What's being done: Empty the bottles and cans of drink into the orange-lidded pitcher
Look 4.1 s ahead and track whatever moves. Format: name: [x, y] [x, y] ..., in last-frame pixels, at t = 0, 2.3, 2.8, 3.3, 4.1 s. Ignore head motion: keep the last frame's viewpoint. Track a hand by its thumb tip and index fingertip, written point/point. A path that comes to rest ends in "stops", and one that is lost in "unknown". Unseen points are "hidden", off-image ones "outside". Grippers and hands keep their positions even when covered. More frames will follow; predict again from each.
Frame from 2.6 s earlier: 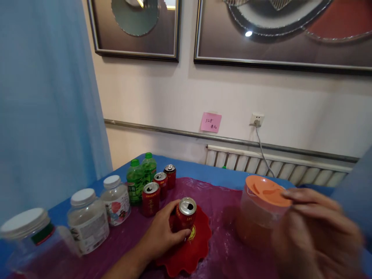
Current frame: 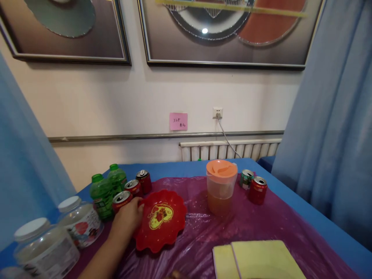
red drink can with gold lettering: [121, 204] [121, 209] [143, 201] [170, 192] [178, 198]
red scalloped plastic plate: [160, 219] [183, 222] stops
left hand: [141, 204]/[143, 203] [128, 206]/[113, 199] unknown

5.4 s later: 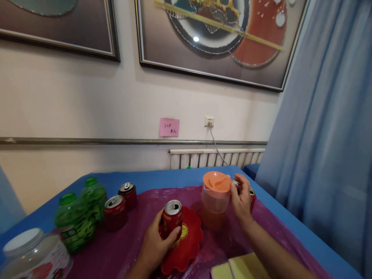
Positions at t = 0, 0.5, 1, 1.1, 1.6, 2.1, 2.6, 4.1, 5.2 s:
red drink can with gold lettering: [172, 219] [172, 220] [172, 221] [173, 222] [176, 225] [178, 227] stops
clear pitcher with orange lid: [215, 200] [215, 204] [213, 211] [213, 212] [215, 213] stops
left hand: [177, 226]/[171, 208] [176, 229]/[170, 210] [176, 233]/[171, 211] [176, 235]/[173, 213] [179, 241]/[174, 216] [180, 244]/[175, 217] [182, 246]/[176, 219] stops
right hand: [232, 185]/[234, 177] [229, 180]/[230, 190] [222, 182]/[231, 194] [221, 182]/[231, 194] [215, 183]/[229, 191] [211, 183]/[226, 189] [209, 186]/[225, 190] stops

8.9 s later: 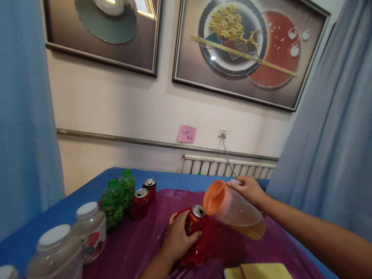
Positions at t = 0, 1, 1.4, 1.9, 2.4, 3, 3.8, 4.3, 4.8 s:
clear pitcher with orange lid: [233, 210] [233, 211] [233, 211] [234, 211] [234, 211] [234, 211] [234, 212] [231, 212] [227, 205]
right hand: [227, 183]/[242, 189] [226, 184]/[242, 190] [226, 184]/[242, 189] [226, 184]/[242, 190] [226, 184]/[242, 190] [226, 184]/[242, 190] [226, 185]/[242, 192] [229, 186]/[244, 193] [246, 186]/[250, 201]

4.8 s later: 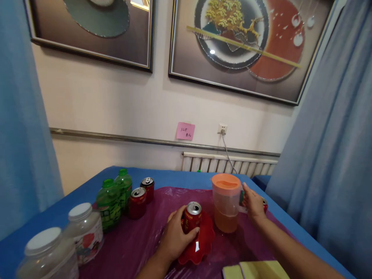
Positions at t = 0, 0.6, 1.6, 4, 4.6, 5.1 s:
red drink can with gold lettering: [192, 217] [192, 216] [256, 233] [274, 226] stops
red drink can with gold lettering: [137, 203] [137, 203] [137, 203] [152, 188] [196, 218] [200, 221]
left hand: [193, 230]/[189, 207] [194, 226]/[188, 207] [198, 227]/[194, 205] [174, 208]/[174, 207] [197, 230]/[194, 207] [198, 232]/[194, 208]
right hand: [245, 185]/[249, 199] [258, 196]/[258, 201] [250, 235]/[255, 218] [152, 198]/[158, 178] [199, 224]/[203, 200] [199, 229]/[207, 204]

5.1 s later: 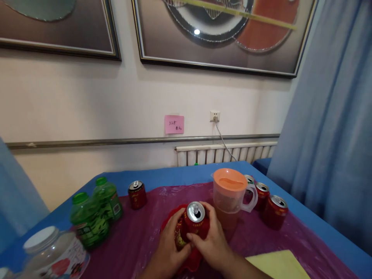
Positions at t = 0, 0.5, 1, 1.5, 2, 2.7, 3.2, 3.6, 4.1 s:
red drink can with gold lettering: [195, 222] [188, 220] [185, 218] [185, 220] [187, 222] stops
clear pitcher with orange lid: [228, 198] [228, 198] [228, 200] [228, 207] [226, 212] [221, 214] stops
left hand: [191, 238]/[186, 211] [193, 234]/[186, 209] [187, 233]/[179, 210] [187, 237]/[182, 212] [188, 240]/[182, 213] [189, 244]/[183, 215] [189, 245]/[184, 217] stops
right hand: [192, 236]/[199, 205] [194, 235]/[201, 207] [251, 191]/[248, 194] [244, 181]/[250, 194] [228, 177]/[244, 185] [219, 181]/[236, 186] stops

